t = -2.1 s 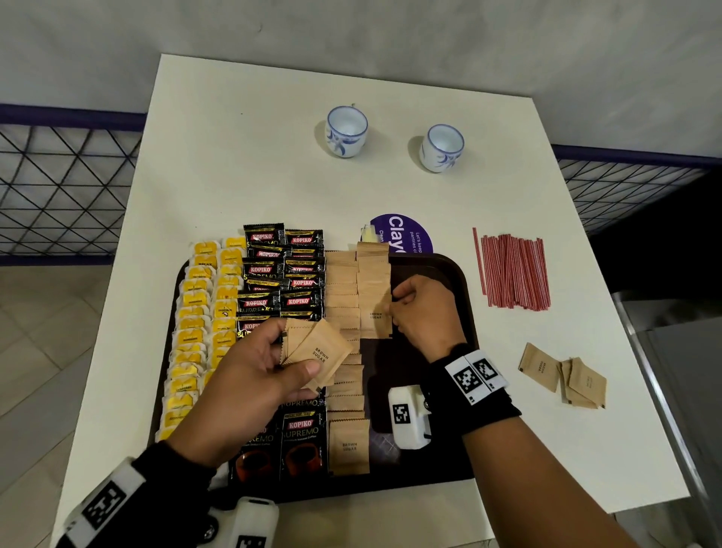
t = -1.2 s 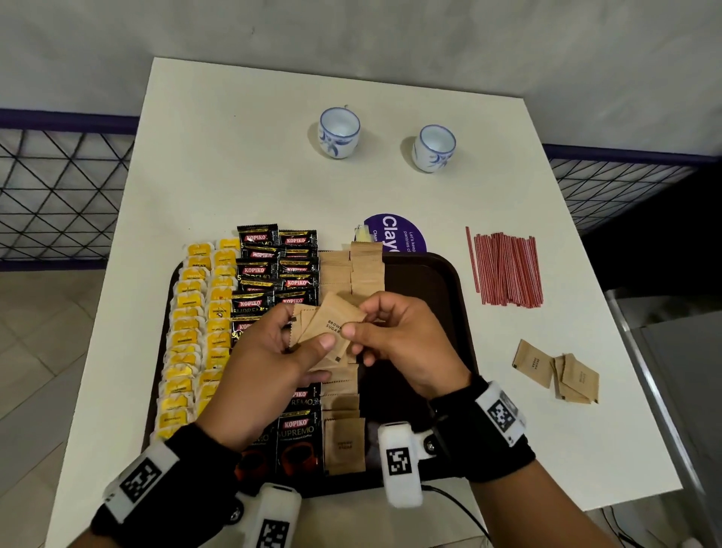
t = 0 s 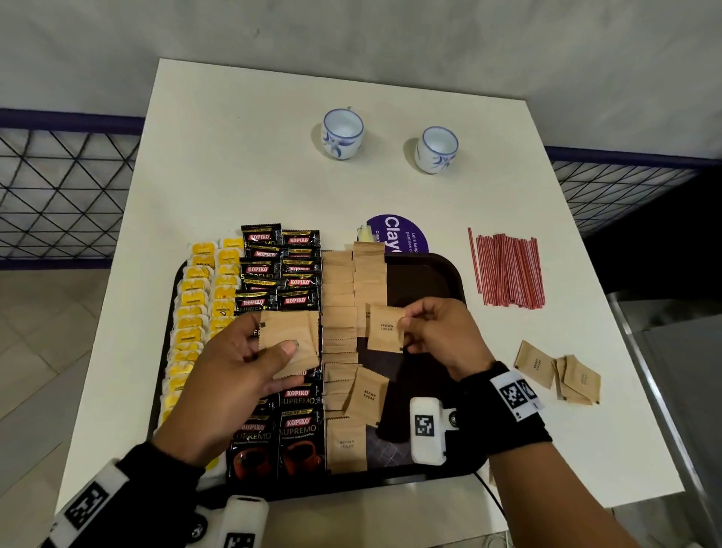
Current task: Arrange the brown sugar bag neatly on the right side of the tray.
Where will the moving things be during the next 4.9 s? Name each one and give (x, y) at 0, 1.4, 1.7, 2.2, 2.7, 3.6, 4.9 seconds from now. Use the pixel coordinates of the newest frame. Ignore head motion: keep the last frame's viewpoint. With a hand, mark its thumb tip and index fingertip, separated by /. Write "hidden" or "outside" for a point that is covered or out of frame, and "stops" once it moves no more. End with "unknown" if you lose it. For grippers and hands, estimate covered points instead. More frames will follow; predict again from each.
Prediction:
brown sugar packet: (367, 395) (367, 395) (369, 401) (365, 366) (371, 336) (373, 340) hidden
brown sugar packet: (287, 341) (297, 348) (296, 349) hidden hidden (307, 360) (336, 373)
left hand: (287, 345)/(287, 318) (298, 353)/(301, 326) (296, 355)/(298, 327) (351, 362)/(362, 357) (337, 338)/(348, 333) (305, 365)/(297, 329) (337, 356)/(322, 311)
right hand: (403, 322)/(401, 321) (375, 374)/(372, 368) (374, 376)/(372, 377) (377, 340)/(373, 345) (391, 337)/(388, 336) (389, 334)/(389, 338) (347, 364)/(337, 323)

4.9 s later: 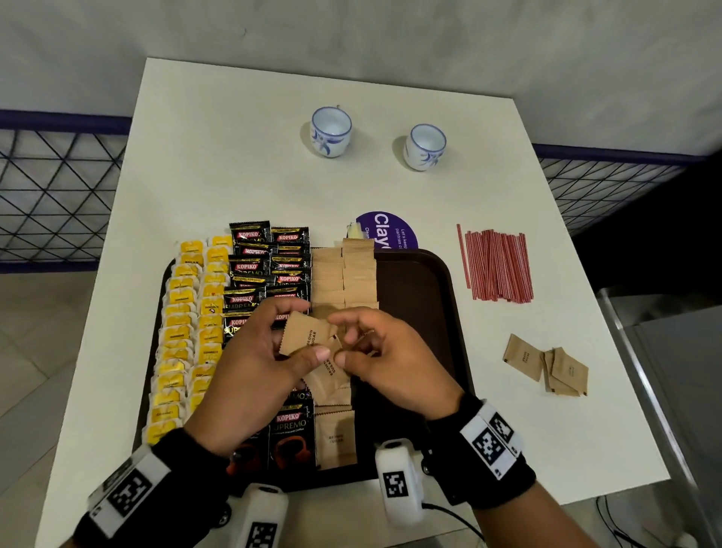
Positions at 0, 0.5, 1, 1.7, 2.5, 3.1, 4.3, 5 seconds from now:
brown sugar packet: (325, 367) (329, 358) (357, 350) (366, 345) (363, 354) hidden hidden hidden
brown sugar packet: (303, 336) (302, 324) (288, 325) (283, 338) (323, 355) (382, 364) (367, 367) (367, 367)
left hand: (326, 350)/(310, 306) (316, 350)/(298, 297) (291, 340)/(278, 300) (277, 345)/(271, 312) (307, 353)/(309, 323) (319, 365)/(327, 357) (343, 388)/(353, 381) (505, 456)/(511, 424)
right hand: (335, 358)/(325, 317) (339, 353)/(342, 351) (369, 355)/(378, 347) (379, 344)/(382, 340) (354, 334)/(349, 318) (397, 351)/(393, 351) (420, 345)/(422, 336) (557, 377)/(548, 357)

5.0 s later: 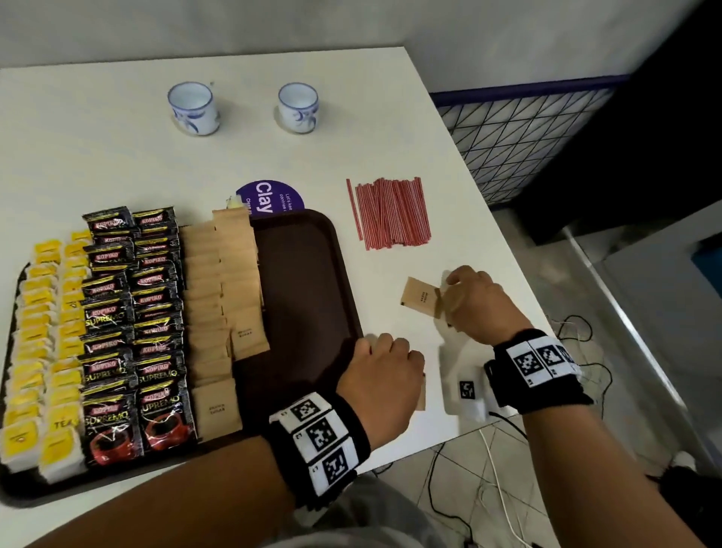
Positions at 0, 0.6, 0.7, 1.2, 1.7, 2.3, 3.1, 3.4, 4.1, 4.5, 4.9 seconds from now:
brown sugar packet: hidden hidden hidden (236, 334) (141, 306) (164, 299) (252, 348) (247, 350) (213, 352) (213, 352) hidden
brown sugar packet: hidden hidden hidden hidden hidden (127, 290) (127, 331) (128, 333) (153, 315) (156, 311) (255, 357)
brown sugar packet: hidden hidden hidden hidden hidden hidden (90, 333) (91, 335) (110, 316) (116, 313) (132, 323)
left hand: (398, 394)/(405, 363) (355, 332)/(376, 342) (326, 323)/(348, 329) (206, 309)/(241, 313) (124, 310)/(129, 284) (134, 309)/(124, 271) (125, 344)/(117, 308) (124, 345)/(119, 311) (147, 325)/(135, 292) (148, 321)/(137, 293) (121, 330)/(123, 302)
right hand: (457, 309)/(451, 292) (417, 304)/(426, 284) (415, 296)/(427, 286) (238, 337)/(232, 310) (170, 307)/(174, 289) (195, 298)/(194, 292) (272, 342)/(266, 340) (264, 342)/(262, 341) (184, 317)/(195, 310) (185, 309)/(192, 305) (279, 352)/(276, 348)

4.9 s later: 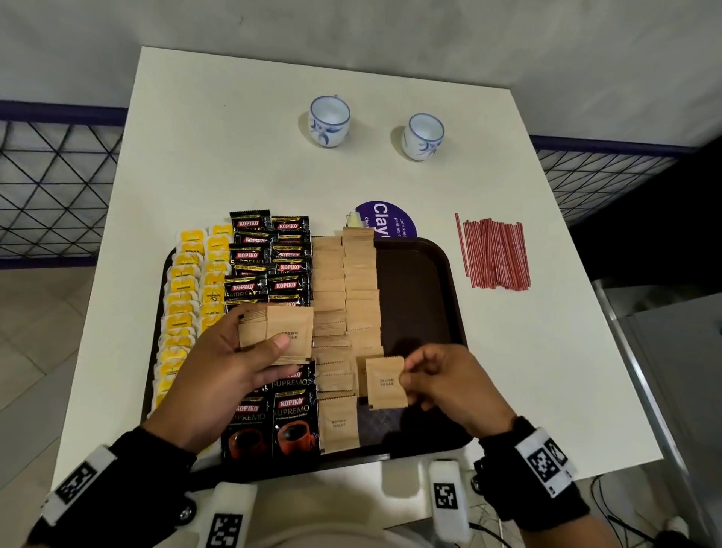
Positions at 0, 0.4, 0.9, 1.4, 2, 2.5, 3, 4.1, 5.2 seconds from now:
brown sugar packet: (386, 382) (376, 386) (373, 384) (371, 389) (371, 389) hidden hidden hidden hidden
brown sugar packet: (290, 333) (293, 341) (287, 347) (306, 345) (333, 338) (394, 378) (373, 396) (372, 404) hidden
brown sugar packet: (254, 328) (257, 336) (250, 341) (268, 339) (289, 333) (275, 355) (281, 362) (329, 333) (382, 410)
brown sugar packet: hidden hidden hidden hidden hidden (267, 327) (272, 331) (297, 313) (303, 362)
left hand: (282, 339)/(281, 311) (285, 348)/(283, 319) (279, 353)/(277, 324) (297, 351)/(294, 321) (323, 345)/(310, 314) (285, 343)/(286, 321) (286, 348)/(291, 326) (307, 329)/(317, 308) (290, 351)/(302, 337)
right hand: (404, 379)/(405, 376) (393, 383)/(395, 381) (387, 381)/(387, 380) (371, 355)/(375, 357) (351, 339)/(355, 337) (414, 376)/(415, 375) (390, 391)/(390, 390) (354, 356)/(360, 346) (391, 391)/(390, 395)

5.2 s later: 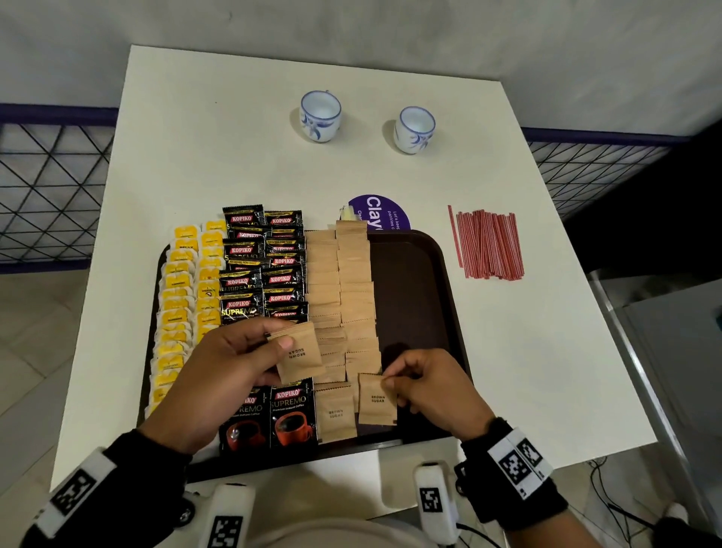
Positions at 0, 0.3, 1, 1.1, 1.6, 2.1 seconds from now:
brown sugar packet: (298, 353) (301, 362) (371, 389) (370, 392) (370, 339) (378, 334)
left hand: (285, 342)/(297, 328) (288, 344)/(306, 337) (355, 379)/(363, 370) (355, 381)/(365, 373) (347, 358)/(346, 351) (365, 360)/(360, 355)
right hand: (387, 380)/(385, 384) (379, 381)/(379, 384) (381, 370)/(381, 370) (383, 369)/(382, 370) (400, 358)/(395, 359) (391, 344)/(392, 340)

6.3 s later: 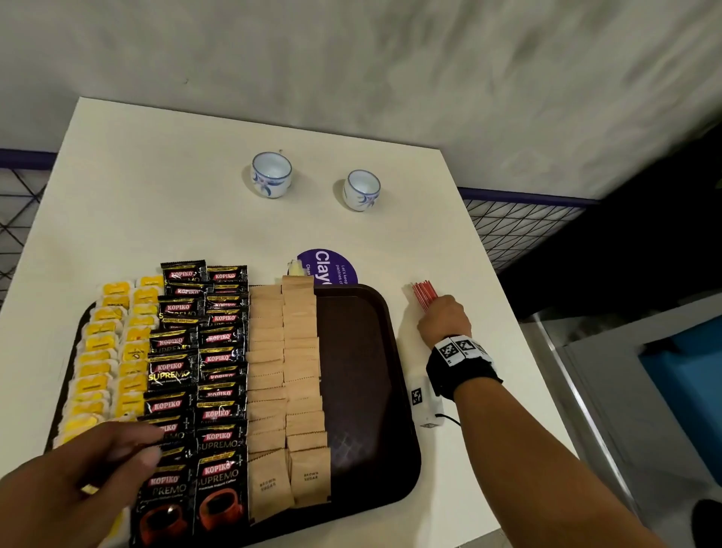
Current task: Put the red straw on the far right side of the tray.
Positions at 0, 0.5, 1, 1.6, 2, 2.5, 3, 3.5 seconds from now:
bundle of red straws: (434, 307) (439, 311) (468, 335) (464, 334) (449, 334) (431, 334) (413, 335) (364, 321)
left hand: (135, 471)/(143, 454) (240, 461)/(237, 436) (309, 460)/(321, 447) (486, 330)/(486, 299) (480, 328)/(471, 318) (487, 334)/(485, 324) (280, 326)/(290, 316) (15, 423)/(9, 407)
right hand: (429, 315)/(441, 309) (435, 320)/(438, 321) (447, 329)/(452, 332) (426, 338)/(442, 344) (422, 342)/(423, 341) (434, 334)/(426, 333) (392, 331)/(404, 339) (355, 330)/(366, 322)

